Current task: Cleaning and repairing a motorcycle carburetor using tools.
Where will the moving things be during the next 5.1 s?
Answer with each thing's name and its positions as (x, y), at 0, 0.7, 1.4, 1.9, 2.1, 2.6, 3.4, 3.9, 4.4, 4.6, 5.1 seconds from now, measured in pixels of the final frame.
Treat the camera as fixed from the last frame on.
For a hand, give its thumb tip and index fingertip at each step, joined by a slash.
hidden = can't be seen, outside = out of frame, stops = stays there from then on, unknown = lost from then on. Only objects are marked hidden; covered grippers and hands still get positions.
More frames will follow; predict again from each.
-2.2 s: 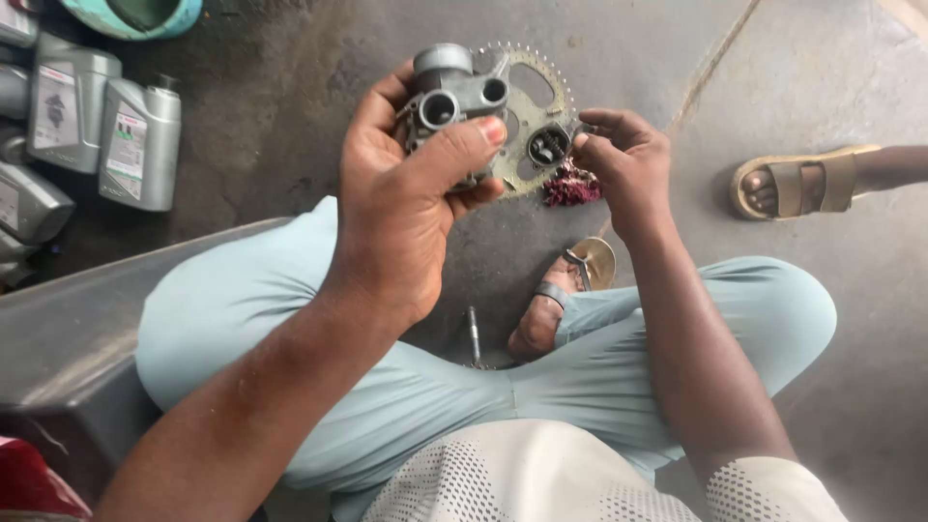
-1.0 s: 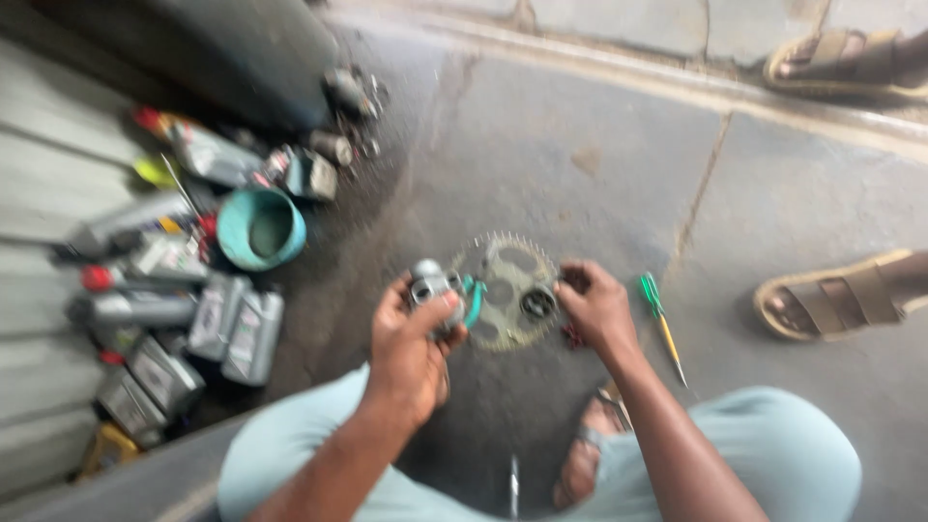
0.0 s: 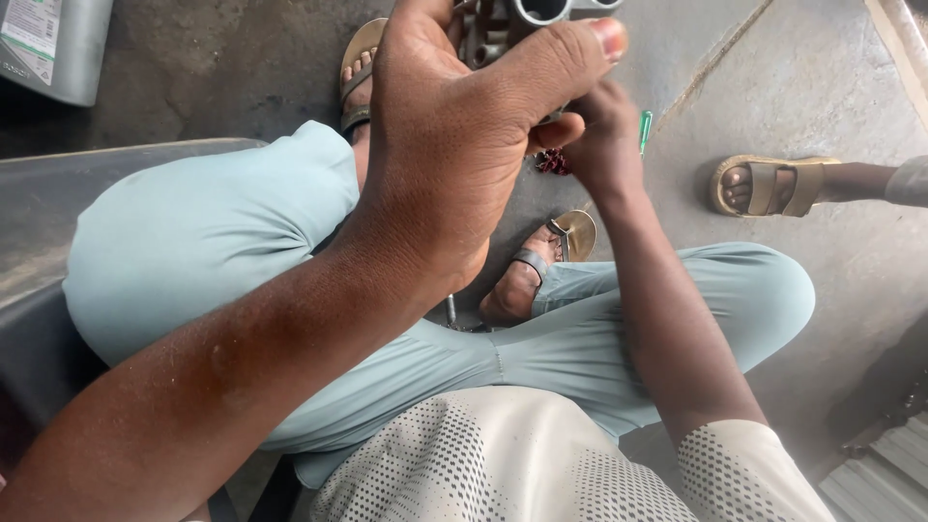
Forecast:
grey metal carburetor body: (525, 26) (549, 32) (542, 21) (586, 51) (600, 88) (589, 112) (622, 164) (582, 94) (601, 110) stops
small brass screw: hidden hidden hidden hidden hidden (646, 160) (712, 125) (628, 139) (605, 138) stops
left hand: (593, 50)/(567, 45) (600, 62)/(557, 1) (600, 60)/outside (625, 73)/(560, 0) (584, 3)/(595, 27) (610, 78)/(568, 57) (630, 122)/(622, 111) (543, 41)/(607, 96) (560, 54)/(597, 82) (565, 56)/(590, 84) (567, 60)/(583, 79)
right hand: (556, 109)/(564, 92) (575, 105)/(581, 92) (557, 129)/(558, 109) (523, 156)/(515, 150) (532, 160)/(530, 143) (668, 174)/(675, 155) (728, 150)/(732, 136) (640, 167)/(651, 146) (608, 168)/(621, 154) (607, 166)/(618, 145) (605, 161)/(620, 140)

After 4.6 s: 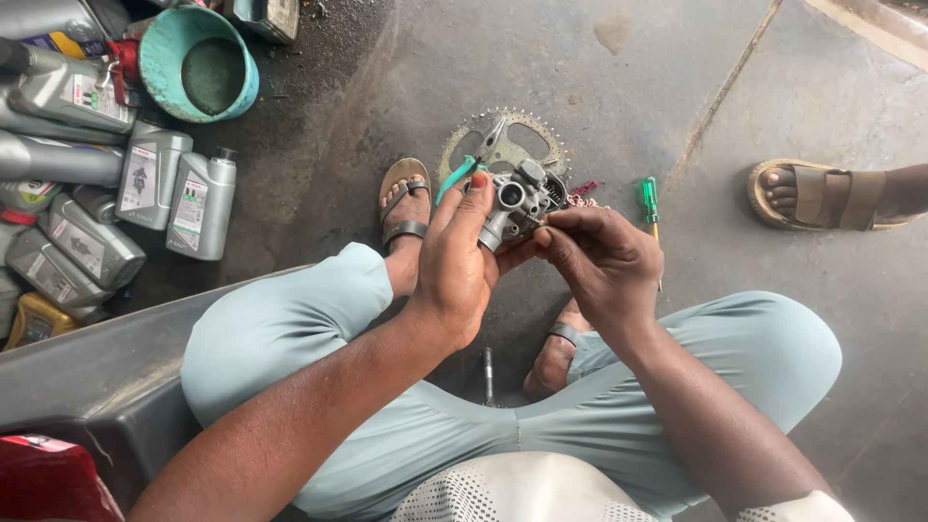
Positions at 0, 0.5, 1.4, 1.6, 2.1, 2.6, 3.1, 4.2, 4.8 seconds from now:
grey metal carburetor body: (519, 203) (517, 205) (513, 207) (509, 205) (505, 206) (502, 202) (507, 203) (503, 193) (501, 195)
left hand: (475, 177)/(511, 186) (474, 180)/(506, 183) (481, 187)/(494, 181) (477, 188)/(493, 183) (482, 190)/(490, 186) (490, 197)/(491, 182) (465, 182)/(498, 184) (482, 192)/(486, 168) (470, 180)/(485, 172)
right hand: (543, 241)/(548, 223) (539, 237)/(545, 220) (543, 228)/(553, 214) (543, 229)/(547, 211) (542, 229)/(545, 216) (536, 233)/(540, 215) (542, 231)/(551, 218) (538, 228)/(535, 218) (552, 209)/(524, 231)

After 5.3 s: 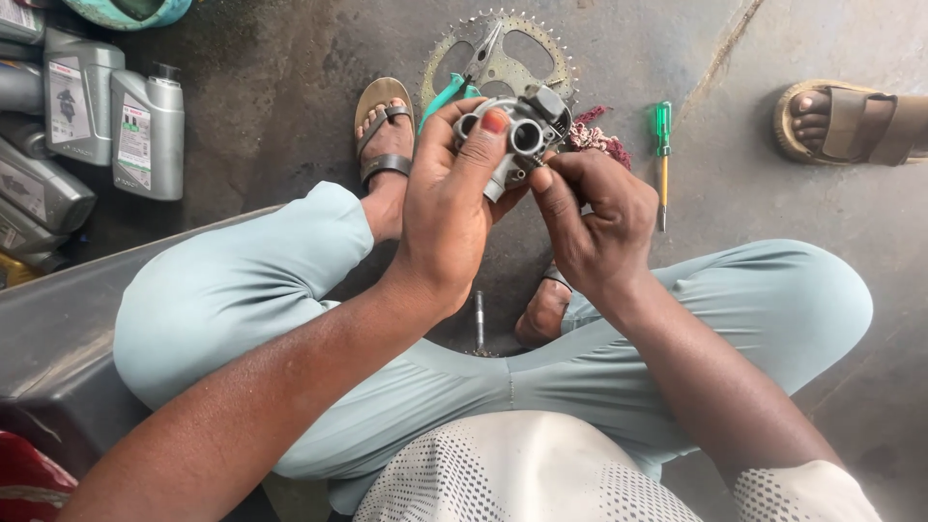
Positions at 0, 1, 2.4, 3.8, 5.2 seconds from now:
grey metal carburetor body: (515, 138) (534, 144) (524, 148) (532, 150) (576, 244)
small brass screw: (539, 161) hidden hidden (568, 187) hidden
left hand: (482, 122)/(494, 106) (518, 151)/(522, 109) (504, 146)/(505, 107) (493, 123)/(513, 112) (482, 194)/(593, 221)
right hand: (540, 171)/(545, 171) (582, 165)/(554, 202) (544, 187)/(569, 176) (583, 191)/(598, 179) (729, 172)/(713, 147)

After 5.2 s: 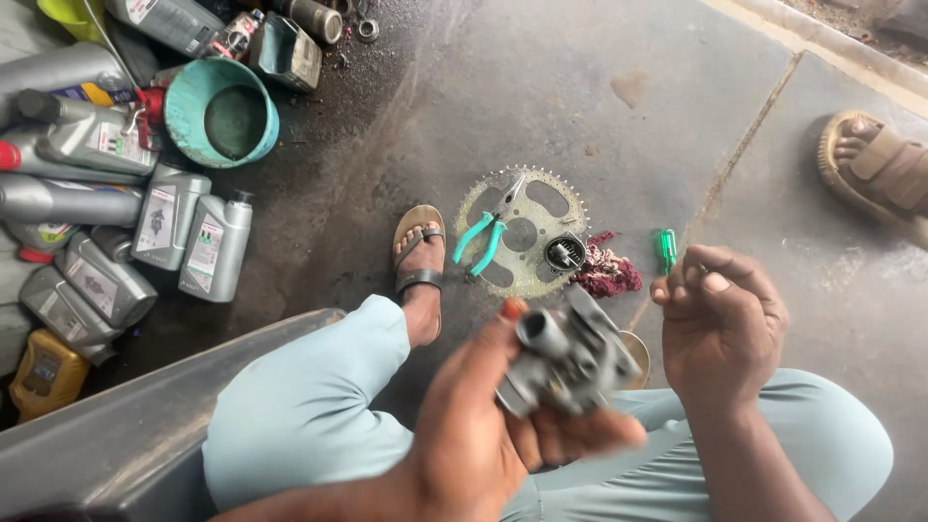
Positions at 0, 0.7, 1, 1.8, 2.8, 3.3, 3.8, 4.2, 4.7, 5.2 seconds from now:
grey metal carburetor body: (568, 358) (525, 333) (504, 300) (522, 299) (520, 279) (517, 273) (540, 282) (533, 278) (528, 286) (513, 270)
small brass screw: hidden (668, 291) (590, 325) (541, 325) (543, 299) (544, 288) hidden hidden hidden hidden
left hand: (491, 315)/(584, 337) (464, 294)/(544, 315) (456, 268)/(513, 289) (477, 266)/(524, 290) (505, 283)/(507, 254) (489, 269)/(504, 251) (527, 305)/(526, 256) (518, 302)/(516, 250) (510, 299)/(510, 252) (477, 263)/(494, 237)
right hand: (717, 286)/(700, 264) (684, 310)/(691, 292) (609, 344)/(617, 336) (553, 339)/(553, 322) (558, 300)/(545, 301) (569, 291)/(557, 292) (580, 291)/(560, 320) (560, 304)/(554, 302) (550, 306)/(549, 302) (536, 291)/(540, 288)

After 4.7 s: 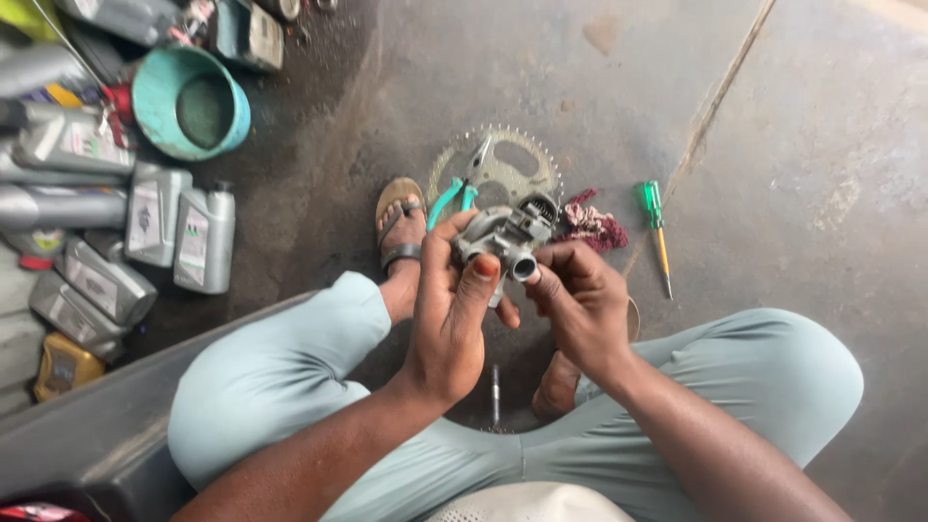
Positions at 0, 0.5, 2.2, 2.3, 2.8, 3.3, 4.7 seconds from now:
grey metal carburetor body: (502, 248) (491, 236) (452, 266) (443, 271) (461, 251) (468, 233) (337, 175)
small brass screw: hidden hidden hidden hidden (484, 265) (491, 247) hidden
green-handled screwdriver with yellow shaft: (658, 236) (658, 236) (658, 236) (658, 236) (659, 220) (750, 183) (463, 332)
left hand: (481, 261)/(484, 216) (451, 230)/(471, 205) (400, 251)/(441, 253) (393, 246)/(433, 246) (410, 231)/(464, 232) (420, 208)/(469, 212) (335, 163)/(339, 149)
right hand: (531, 270)/(532, 267) (516, 256)/(522, 254) unknown

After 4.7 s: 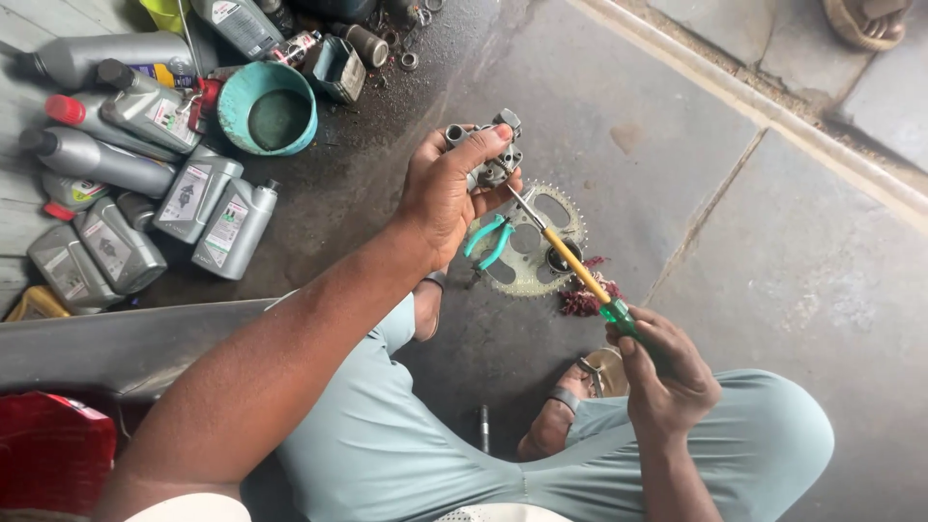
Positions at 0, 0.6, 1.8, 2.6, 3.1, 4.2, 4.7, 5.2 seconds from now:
grey metal carburetor body: (489, 151) (487, 150) (489, 163) (494, 154) (486, 160) (491, 168) (498, 177) (505, 170)
green-handled screwdriver with yellow shaft: (584, 276) (585, 261) (583, 263) (598, 263) (568, 249) (568, 256) (588, 264) (612, 267)
left hand: (503, 135)/(489, 136) (498, 137)/(484, 133) (494, 141)/(493, 137) (508, 131)/(495, 134) (496, 142)/(483, 148) (502, 153)/(486, 154) (507, 157)/(496, 165) (518, 155)/(502, 154)
right hand: (625, 338)/(633, 321) (625, 329)/(633, 313) (617, 326)/(633, 312) (632, 322)/(650, 303) (619, 307)/(631, 293) (643, 307)/(636, 297) (657, 318)/(660, 309) (672, 327)/(689, 311)

